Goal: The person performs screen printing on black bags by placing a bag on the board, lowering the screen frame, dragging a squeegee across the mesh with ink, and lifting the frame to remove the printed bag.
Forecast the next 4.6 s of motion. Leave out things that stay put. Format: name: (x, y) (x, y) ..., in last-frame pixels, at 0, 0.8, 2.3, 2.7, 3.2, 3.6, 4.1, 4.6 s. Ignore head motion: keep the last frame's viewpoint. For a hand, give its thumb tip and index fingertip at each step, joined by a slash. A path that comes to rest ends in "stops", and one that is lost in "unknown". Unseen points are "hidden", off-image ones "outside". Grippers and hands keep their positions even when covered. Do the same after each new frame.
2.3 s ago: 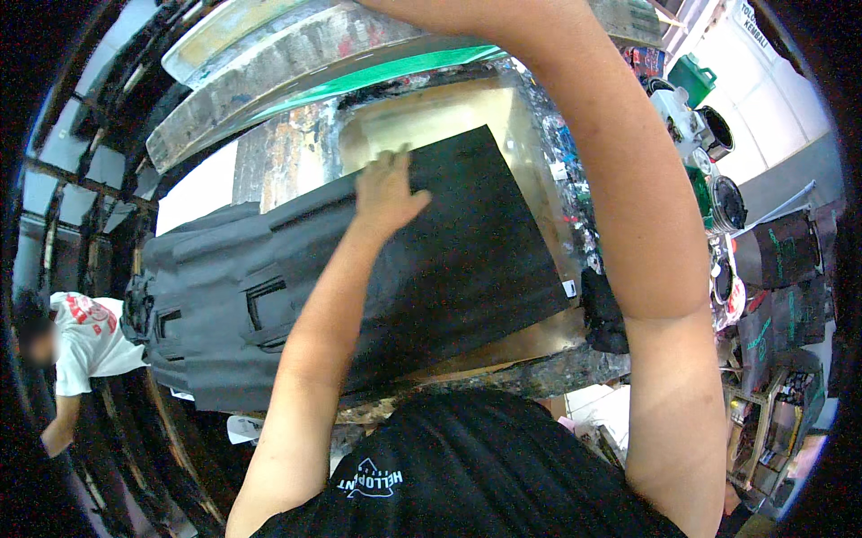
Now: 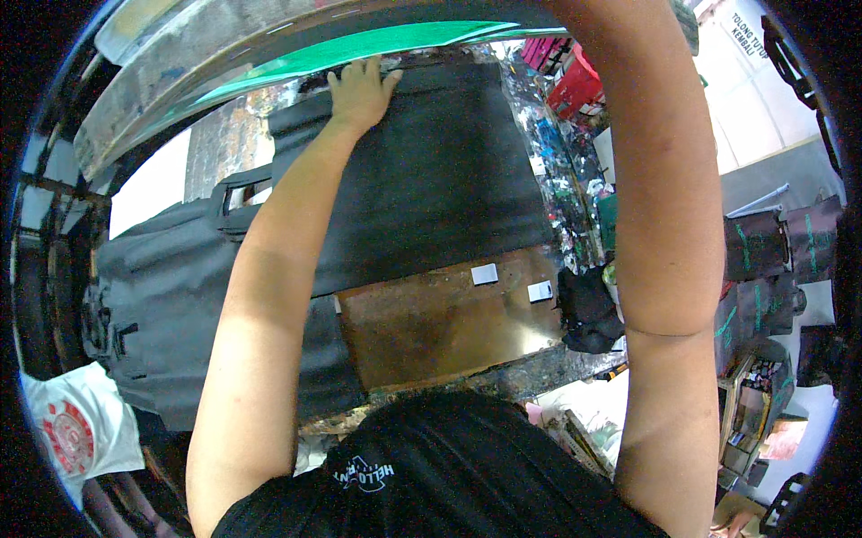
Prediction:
wooden screen frame with green mesh: (364, 30) (365, 34) (345, 51) (350, 56) (350, 56) (355, 54) (360, 50) (382, 138)
wooden squeegee: (141, 16) (127, 50) hidden hidden hidden hidden hidden (365, 205)
black tote bag: (411, 175) (403, 182) (238, 206) stops
stack of black tote bags: (182, 316) (182, 316) (194, 343) (180, 329) (190, 332) (180, 323) stops
left hand: (399, 74)/(382, 60) (478, 168)/(443, 108) (334, 321)/(303, 297) (281, 321)/(249, 306) (309, 326)/(261, 298) (317, 301)/(312, 264) (308, 305)/(305, 261) (314, 297)/(260, 243)
right hand: outside outside outside outside outside outside outside (441, 218)/(440, 159)

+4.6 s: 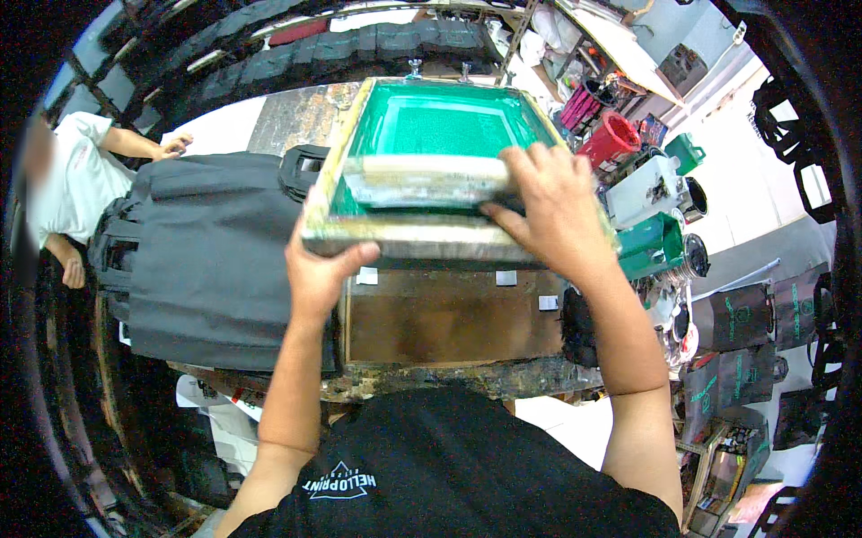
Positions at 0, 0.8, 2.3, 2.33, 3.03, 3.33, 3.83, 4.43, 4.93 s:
wooden screen frame with green mesh: (451, 148) (442, 199) (449, 190) (449, 190) (449, 190) (449, 190) (449, 190) (450, 167) (451, 86)
wooden squeegee: (444, 182) (439, 187) (444, 94) (443, 93) (446, 167) (446, 238) (445, 267) (451, 218) (440, 42)
left hand: (374, 249)/(333, 196) (390, 315)/(336, 266) (441, 99)/(410, 84) (442, 100)/(410, 84) (449, 176)/(406, 161) (452, 249)/(408, 231) (402, 303)/(365, 250) (355, 257)/(303, 210) (355, 252)/(326, 242)
right hand: (496, 207)/(509, 161) (488, 207)/(481, 171) (467, 107)/(463, 84) (467, 108)/(463, 84) (481, 183)/(473, 155) (489, 251)/(482, 224) (479, 291)/(477, 256) (466, 238)/(510, 206) (476, 28)/(535, 60)

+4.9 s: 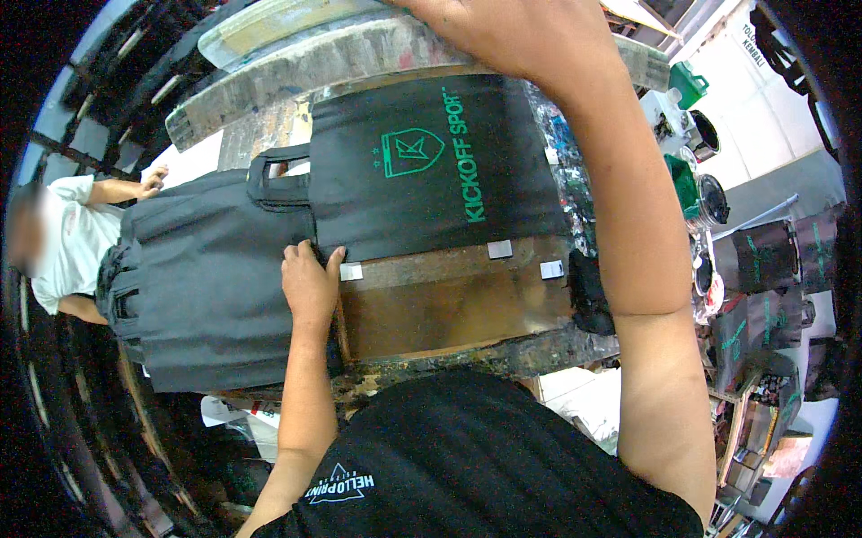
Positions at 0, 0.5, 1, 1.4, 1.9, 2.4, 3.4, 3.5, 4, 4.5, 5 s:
wooden screen frame with green mesh: (391, 54) (389, 41) (391, 41) (392, 39) (400, 47) (393, 34) (396, 48) (401, 109) (417, 158) (423, 167) (421, 169)
wooden squeegee: (330, 16) outside (327, 1) (325, 4) outside outside (342, 17) (375, 53) (425, 179) (417, 143) (401, 64)
black tote bag: (431, 168) (431, 168) (429, 166) (426, 163) (404, 146) (267, 222) (120, 218) (120, 218) (120, 218) hidden hidden
left hand: (339, 247)/(308, 243) (358, 255)/(328, 253) (345, 261)/(332, 245) (337, 254)/(338, 245) (275, 168)/(281, 150) (164, 293)/(163, 265) (426, 219)/(374, 168) (310, 188)/(264, 157) (375, 290)/(314, 252) (377, 305)/(315, 262) (371, 308)/(325, 266)
right hand: outside outside outside outside outside outside outside (400, 70)/(468, 37) (476, 205)/(471, 157) (461, 154)/(453, 116) (433, 71)/(421, 38)

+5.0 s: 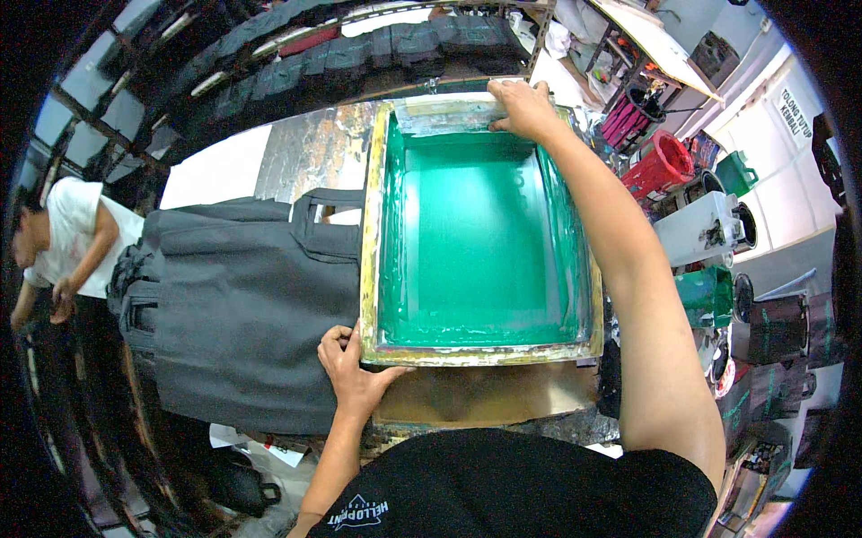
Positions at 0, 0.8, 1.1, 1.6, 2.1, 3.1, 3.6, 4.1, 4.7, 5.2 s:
wooden screen frame with green mesh: (474, 235) (481, 237) (481, 237) (481, 237) (481, 237) (481, 156) (485, 134) (490, 141) (491, 138) (486, 135)
wooden squeegee: (465, 114) (470, 113) (469, 154) (476, 298) (474, 331) (473, 122) (460, 87) (506, 110) (506, 98) (494, 100)
black tote bag: (323, 225) (323, 225) (323, 225) (323, 225) (323, 225) (323, 225) (483, 232) (484, 233) (485, 234) (495, 233)
left hand: (405, 369)/(364, 322) (463, 115)/(426, 104) (462, 156)/(420, 149) (469, 308)/(423, 299) (435, 363)/(392, 309) (410, 324)/(401, 287) (390, 319)/(388, 303) (389, 317)/(388, 298) (384, 312)/(390, 300) (379, 280)/(388, 265)
right hand: (497, 127)/(490, 90) (500, 128)/(493, 96) (505, 167)/(499, 139) (523, 306)/(516, 281) (508, 345)/(508, 313) (508, 92)/(596, 117) (517, 61)/(588, 84) (521, 78)/(587, 97) (526, 76)/(586, 96) (510, 67)/(587, 102)

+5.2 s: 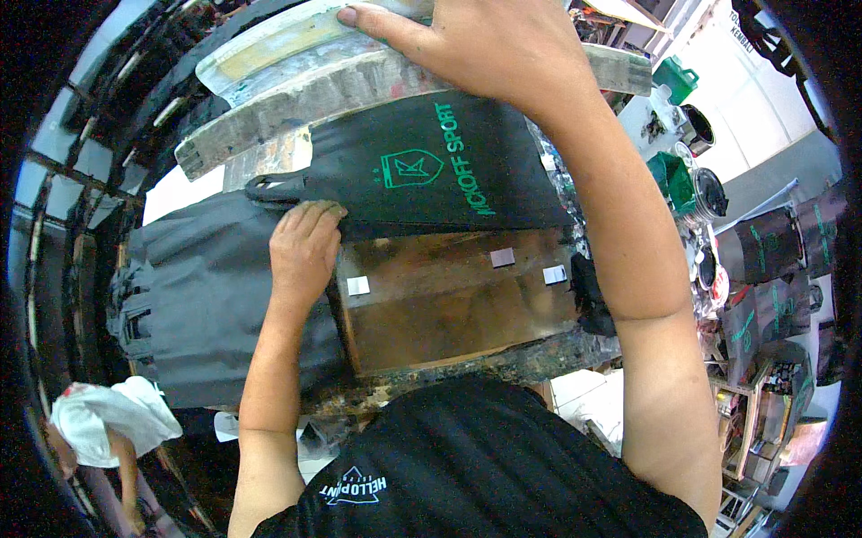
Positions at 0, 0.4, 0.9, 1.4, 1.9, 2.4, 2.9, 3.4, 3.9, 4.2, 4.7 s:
wooden screen frame with green mesh: (391, 78) (392, 86) (399, 116) (404, 115) (397, 99) (396, 85) (392, 86) (376, 79) (371, 72) (381, 71) (395, 70)
wooden squeegee: (350, 34) (356, 40) (372, 64) (371, 66) (348, 40) (346, 26) (347, 27) (354, 22) (349, 20) (355, 15) (365, 8)
black tote bag: (431, 168) (423, 190) (415, 229) (412, 232) (391, 228) (370, 263) (337, 290) (234, 316) (96, 391) stops
black tote bag: hidden hidden hidden hidden hidden hidden hidden (415, 274) (415, 274) (365, 282) (403, 240)
left hand: (331, 230)/(336, 213) (285, 236)/(292, 221) (286, 254)/(292, 243) (288, 263)/(294, 252) (279, 250)/(281, 239) (251, 285)/(257, 268) (249, 321)/(249, 281) (185, 338)/(175, 317) (168, 373)/(136, 358) (382, 339)/(378, 299) (445, 264)/(430, 217)
right hand: (347, 7)/(432, 13) (349, 16)/(437, 19) (364, 43)/(439, 35) (363, 47)/(442, 46) (373, 34)/outside (373, 18)/outside (372, 18)/outside (400, 12)/outside (406, 6)/outside (399, 8)/outside (367, 7)/outside

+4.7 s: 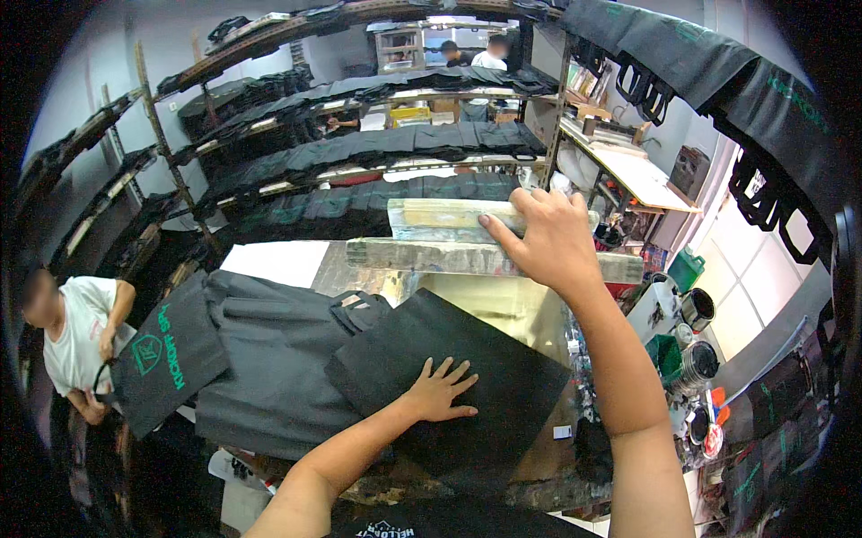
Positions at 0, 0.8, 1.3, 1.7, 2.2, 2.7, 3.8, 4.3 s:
wooden screen frame with green mesh: (485, 260) (490, 250) (491, 249) (491, 252) (489, 251) (495, 240) (475, 247) (483, 245)
wooden squeegee: (485, 219) (485, 208) (480, 207) (486, 211) (485, 208) (476, 198) (471, 201) (476, 206)
black tote bag: (451, 383) (480, 334) (473, 333) (473, 333) (488, 334) (483, 345) (470, 342) (470, 342)
stack of black tote bags: (276, 363) (276, 363) (291, 375) (266, 365) (307, 387) (307, 387) (289, 380) (278, 365)
left hand: (476, 412)/(473, 374) (521, 346)/(500, 312) (285, 342)/(250, 329) (266, 331)/(233, 309) (506, 430)/(498, 383) (518, 439)/(506, 393) (226, 383)/(193, 375) (204, 343)/(174, 329)
right hand: (488, 221)/(523, 216) (489, 208)/(526, 208) (490, 209)/(523, 199) (489, 211)/(523, 205) (482, 205)/(514, 189) (487, 181)/(526, 180) (494, 205)/(526, 192) (488, 207)/(523, 204)

